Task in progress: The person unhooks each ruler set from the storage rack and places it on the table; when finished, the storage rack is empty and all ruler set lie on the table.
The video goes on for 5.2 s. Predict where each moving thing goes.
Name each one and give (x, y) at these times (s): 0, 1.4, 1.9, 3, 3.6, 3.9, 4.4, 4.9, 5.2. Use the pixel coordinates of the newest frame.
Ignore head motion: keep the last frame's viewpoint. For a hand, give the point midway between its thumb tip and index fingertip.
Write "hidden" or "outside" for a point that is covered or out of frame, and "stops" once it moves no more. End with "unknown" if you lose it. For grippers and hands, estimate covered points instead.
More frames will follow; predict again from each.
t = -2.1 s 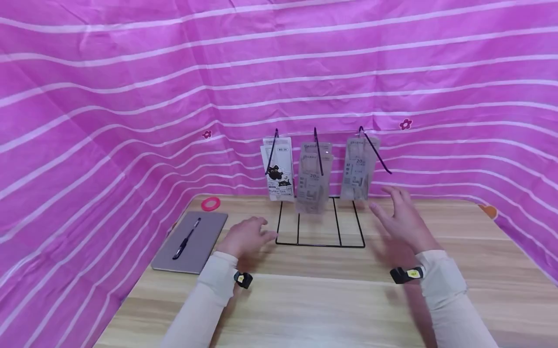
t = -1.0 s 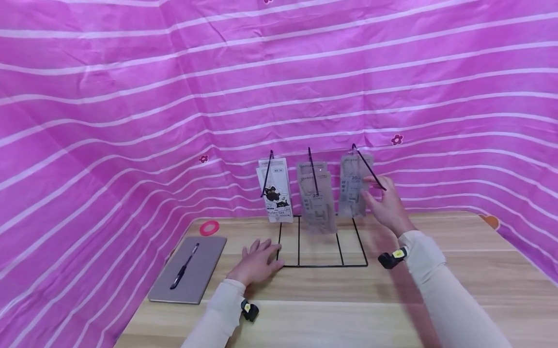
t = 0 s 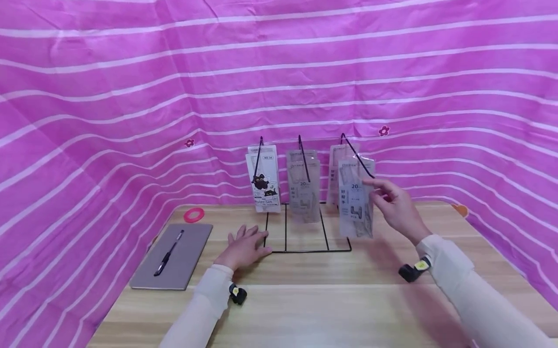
blue-grey ruler set packet: (356, 198) (434, 231) (431, 230) (427, 213) stops
pink ruler set packet: (334, 174) (334, 174) (334, 174) (334, 174) (338, 176) (350, 185) (373, 212) (391, 234) (415, 250)
right hand: (366, 188) (431, 219) (428, 212) (351, 187) (347, 177) (359, 181) (386, 206) (408, 229) (424, 238)

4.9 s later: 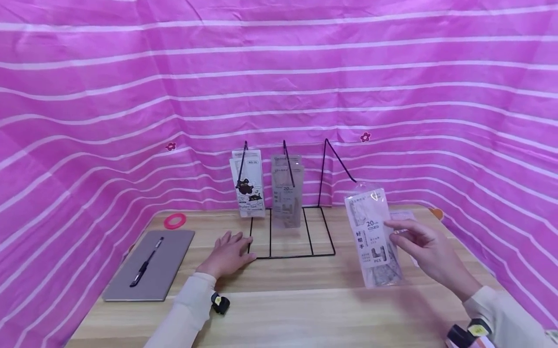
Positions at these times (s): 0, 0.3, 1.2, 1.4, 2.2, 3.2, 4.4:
pink ruler set packet: (373, 238) (396, 252) (380, 236) stops
lilac ruler set packet: (287, 195) (287, 195) (287, 195) (287, 195) (287, 195) (286, 194) (300, 220)
right hand: (389, 232) (404, 240) (383, 229) (384, 229) (366, 225) (295, 204) (309, 217)

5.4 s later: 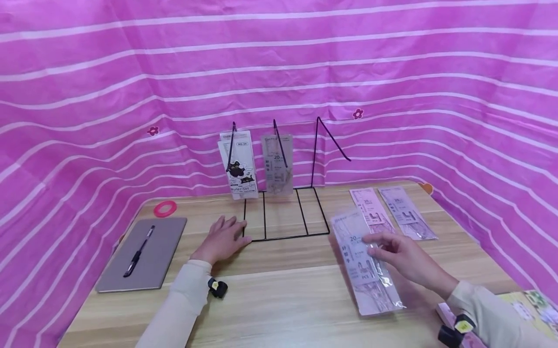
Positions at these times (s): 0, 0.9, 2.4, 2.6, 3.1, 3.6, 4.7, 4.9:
grey-green ruler set packet: (278, 165) (278, 165) (278, 165) (278, 165) (277, 166) (285, 176) (310, 226) (320, 242)
right hand: (363, 246) (361, 253) (297, 192) (288, 182) (282, 169) (291, 173) (318, 217) (327, 231)

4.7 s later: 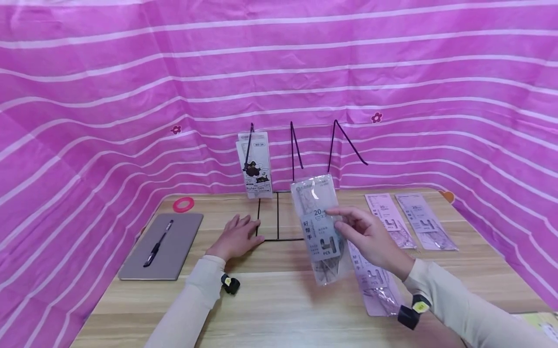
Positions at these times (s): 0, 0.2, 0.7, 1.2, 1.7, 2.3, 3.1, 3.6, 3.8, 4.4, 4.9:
grey-green ruler set packet: (322, 229) (332, 245) (342, 292) (338, 287) stops
right hand: (331, 220) (339, 234) (344, 275) (336, 274) (335, 273) (343, 255) (340, 230) (332, 229) stops

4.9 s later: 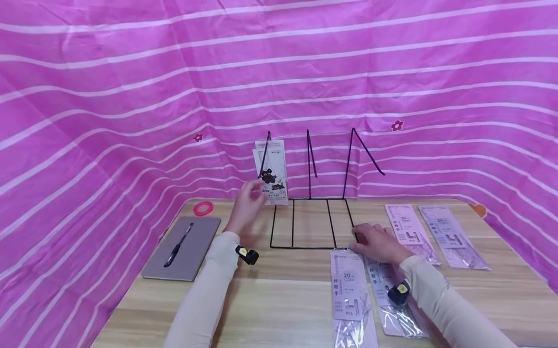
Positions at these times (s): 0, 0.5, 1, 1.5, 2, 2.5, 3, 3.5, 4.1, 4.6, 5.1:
white ruler set with black cats: (272, 176) (274, 180) (269, 193) (265, 223) (271, 262) (289, 294) (297, 294) stops
left hand: (263, 187) (266, 183) (258, 192) (253, 221) (260, 251) (286, 276) (293, 281) (294, 284) (290, 276) (276, 223) (273, 191)

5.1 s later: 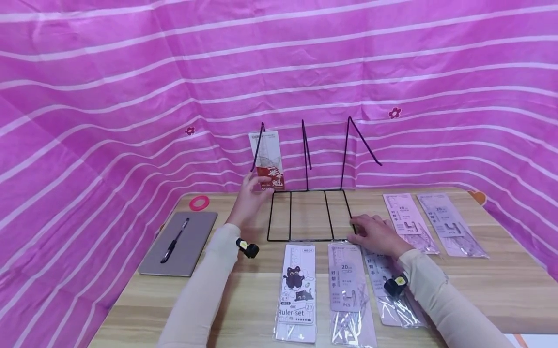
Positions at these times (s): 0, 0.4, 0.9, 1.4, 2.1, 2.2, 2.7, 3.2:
red and white ruler set: (268, 161) (268, 161) (271, 166) (268, 186) (261, 226) (260, 232) (248, 249) (243, 277)
left hand: (269, 184) (267, 175) (268, 169) (264, 186) (254, 225) (251, 230) (240, 244) (241, 266)

